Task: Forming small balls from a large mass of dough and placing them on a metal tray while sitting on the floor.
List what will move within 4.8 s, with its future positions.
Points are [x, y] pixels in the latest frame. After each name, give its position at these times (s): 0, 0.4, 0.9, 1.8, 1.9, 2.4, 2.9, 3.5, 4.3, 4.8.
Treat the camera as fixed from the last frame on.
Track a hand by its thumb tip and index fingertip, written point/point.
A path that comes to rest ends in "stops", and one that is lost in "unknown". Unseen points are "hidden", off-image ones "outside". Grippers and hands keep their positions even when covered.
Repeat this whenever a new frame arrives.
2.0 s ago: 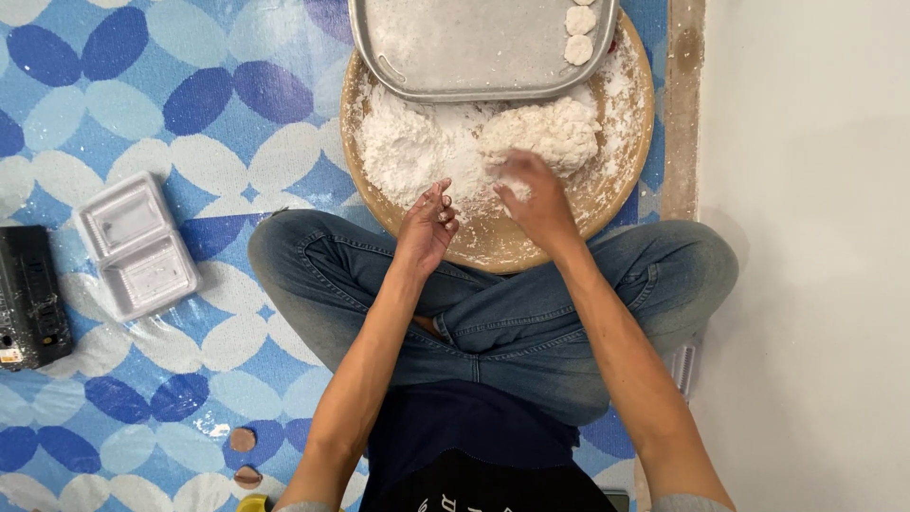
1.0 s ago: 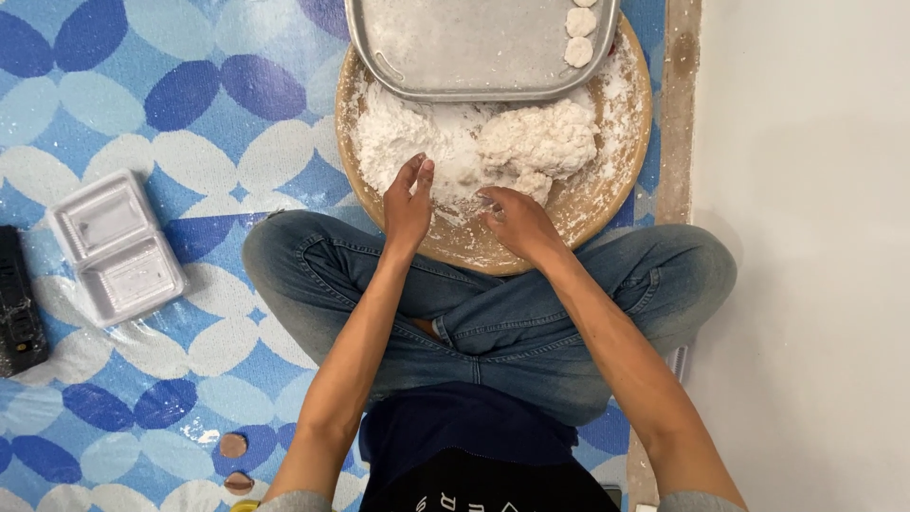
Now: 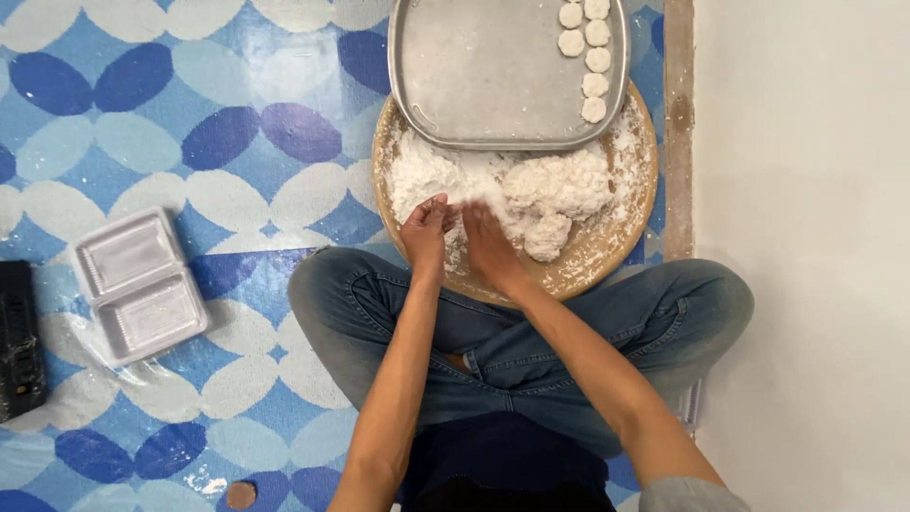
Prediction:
small dough piece: hidden [477, 225] [496, 226] hidden hidden hidden hidden hidden [493, 222] [490, 218]
left hand: [443, 199]/[443, 198] [470, 232]/[484, 195] [495, 235]/[494, 189] [484, 226]/[478, 195] [488, 223]/[477, 189] [505, 236]/[496, 199] [505, 225]/[481, 197] [500, 235]/[499, 215] [492, 212]/[494, 207] [501, 220]/[502, 207]
right hand: [479, 251]/[465, 202] [487, 257]/[475, 239] [508, 243]/[493, 218] [523, 229]/[515, 212] [523, 229]/[515, 212] [526, 231]/[518, 210] [533, 234]/[524, 213] [526, 237]/[519, 219] [496, 238]/[500, 203] [542, 231]/[566, 209]

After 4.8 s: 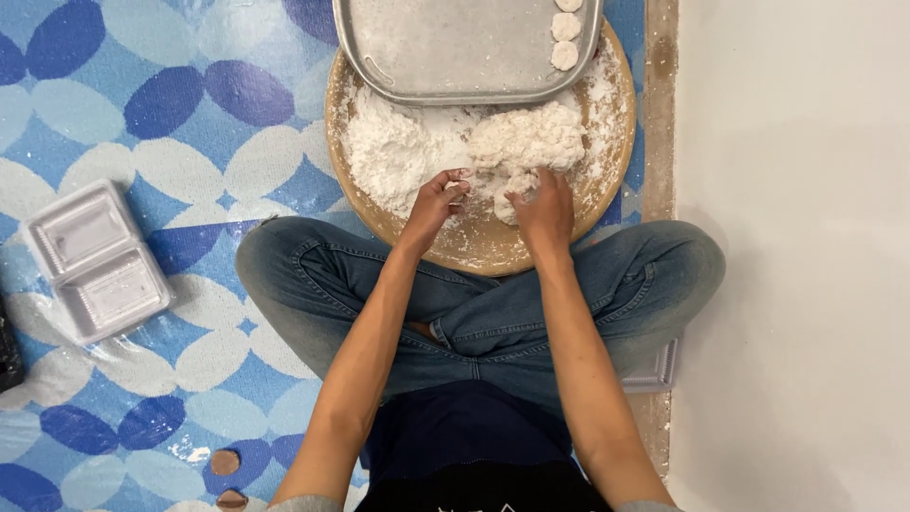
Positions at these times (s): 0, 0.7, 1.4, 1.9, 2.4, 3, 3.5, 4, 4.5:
small dough piece: [455, 186] [491, 195] [529, 203] [521, 204] [526, 205] [537, 200] [548, 195] [555, 174] [499, 173]
fist-sized dough lump: [515, 196] [520, 203] [521, 212] [517, 212] [521, 212] [527, 205] [538, 212] [541, 200] [587, 167]
left hand: [466, 188]/[467, 175] [510, 223]/[513, 195] [516, 217]/[516, 204] [516, 218]/[512, 188] [523, 222]/[521, 198] [522, 222]/[515, 180] [521, 215]/[525, 200] [512, 208]/[506, 179] [498, 172]/[502, 162]
right hand: [509, 199]/[533, 175] [528, 214]/[537, 175] [540, 206]/[538, 176] [541, 221]/[527, 187] [527, 211]/[528, 197] [542, 218]/[527, 191] [543, 203]/[545, 190] [553, 191]/[562, 162] [518, 213]/[523, 143]

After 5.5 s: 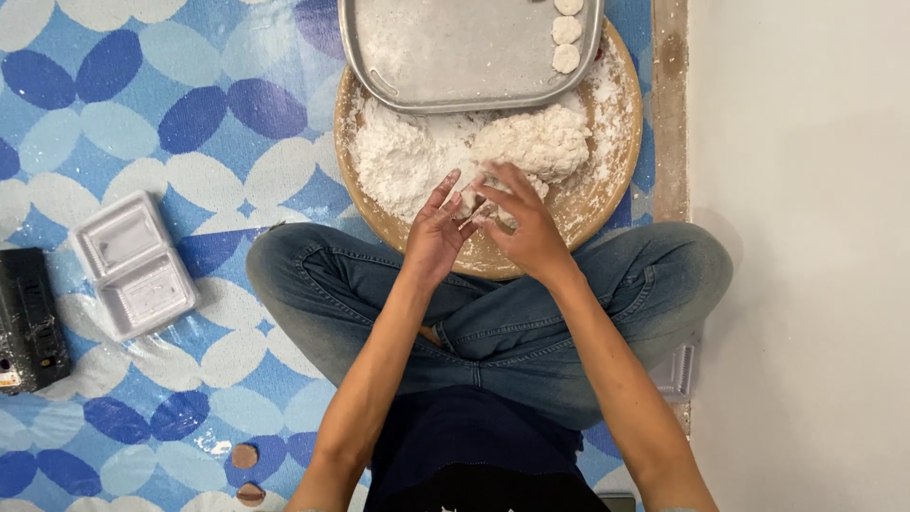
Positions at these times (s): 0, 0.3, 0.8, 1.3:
small dough piece: [468, 201] [471, 206] [492, 193] [454, 214]
left hand: [458, 198]/[459, 174] [451, 197]/[466, 176] [496, 228]/[489, 176] [443, 204]/[455, 187]
right hand: [480, 220]/[472, 191] [472, 219]/[465, 191] [506, 191]/[470, 201] [512, 197]/[492, 163]

